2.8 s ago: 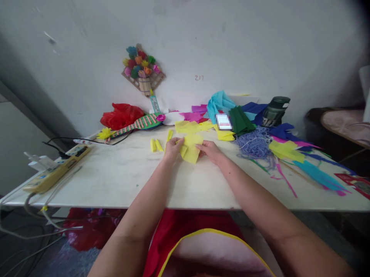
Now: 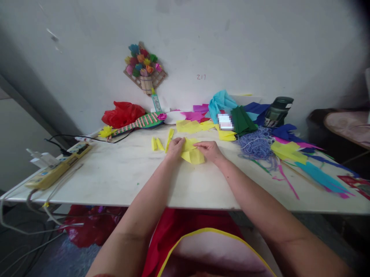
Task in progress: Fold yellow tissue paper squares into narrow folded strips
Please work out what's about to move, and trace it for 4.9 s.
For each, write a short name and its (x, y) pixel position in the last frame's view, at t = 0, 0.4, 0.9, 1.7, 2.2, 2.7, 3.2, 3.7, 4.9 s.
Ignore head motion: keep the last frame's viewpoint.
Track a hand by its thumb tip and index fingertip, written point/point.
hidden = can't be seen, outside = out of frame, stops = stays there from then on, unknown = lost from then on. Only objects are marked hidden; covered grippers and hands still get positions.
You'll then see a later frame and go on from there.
yellow tissue paper square: (193, 152) (193, 153) (194, 154) (194, 154) (194, 156) (194, 156) (195, 155) (195, 156) (186, 142)
right hand: (198, 147)/(193, 146) (199, 148)/(193, 147) (196, 145)/(195, 148) (196, 147)/(197, 149) (196, 148)/(197, 151) (197, 148)/(197, 151) (196, 147)/(197, 150) (195, 146)/(199, 151) (190, 149)/(190, 151)

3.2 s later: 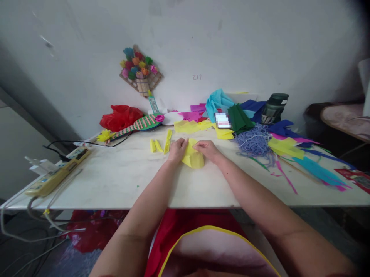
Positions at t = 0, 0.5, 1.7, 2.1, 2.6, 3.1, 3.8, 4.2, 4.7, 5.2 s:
yellow tissue paper square: (193, 155) (194, 156) (184, 142) (188, 144) (189, 146) (190, 149) stops
left hand: (188, 141)/(186, 147) (190, 141)/(187, 147) (171, 135)/(173, 142) (179, 139)/(179, 137) (185, 142)/(183, 144) (186, 142)/(182, 147) (186, 144)/(185, 145) (186, 145)/(186, 144) stops
right hand: (193, 147)/(195, 150) (193, 147)/(197, 151) (188, 149)/(188, 151) (196, 145)/(198, 148) (196, 144)/(199, 147) (196, 144)/(198, 146) (198, 144)/(196, 143) stops

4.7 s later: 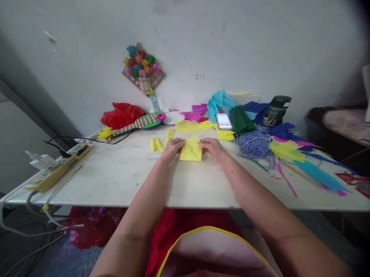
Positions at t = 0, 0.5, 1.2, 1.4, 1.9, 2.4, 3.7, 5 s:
right hand: (199, 145)/(196, 143) (199, 144)/(196, 141) (203, 142)/(198, 143) (200, 145)/(197, 142) (199, 145)/(196, 141) (197, 146)/(194, 142) (194, 149)/(191, 140) (194, 153)/(195, 150)

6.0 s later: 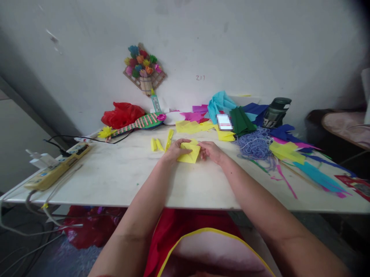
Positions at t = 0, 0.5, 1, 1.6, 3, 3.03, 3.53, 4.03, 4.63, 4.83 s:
yellow tissue paper square: (190, 152) (191, 152) (191, 153) (191, 151) (192, 147) (192, 147) (195, 142) (195, 143) stops
left hand: (192, 151)/(190, 141) (193, 151)/(190, 142) (191, 144)/(189, 148) (190, 142)/(187, 147) (190, 144)/(187, 143) (190, 144)/(187, 143) (191, 145)/(188, 134) (192, 146)/(190, 141) stops
right hand: (198, 142)/(197, 148) (195, 146)/(199, 150) (195, 147)/(198, 150) (195, 145)/(198, 149) (195, 147)/(197, 147) (195, 147)/(196, 147) (199, 143)/(205, 130) (198, 145)/(203, 130) (199, 141)/(200, 134) (198, 142)/(199, 139)

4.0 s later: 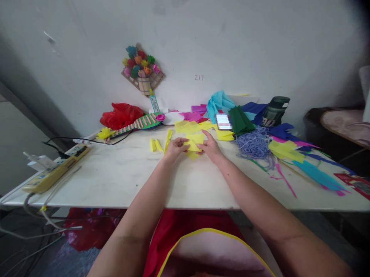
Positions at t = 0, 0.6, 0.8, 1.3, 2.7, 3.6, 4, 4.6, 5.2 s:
yellow tissue paper square: (194, 143) (193, 145) (193, 145) (193, 146) (190, 150) (189, 148) (190, 146) stops
right hand: (197, 145)/(202, 130) (198, 141)/(198, 134) (197, 142)/(198, 139) (195, 145)/(198, 143) (193, 149)/(194, 148) (193, 152)/(187, 152) (190, 151)/(191, 151) (191, 149)/(192, 150) (192, 148)/(195, 149)

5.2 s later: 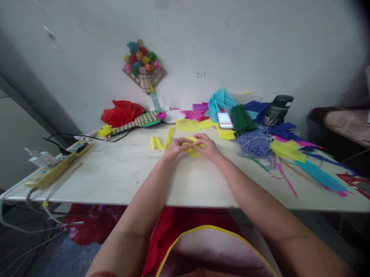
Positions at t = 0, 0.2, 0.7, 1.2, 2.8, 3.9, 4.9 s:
left hand: (191, 146)/(192, 143) (192, 146)/(192, 144) (192, 147)/(192, 144) (193, 149)/(191, 134) unknown

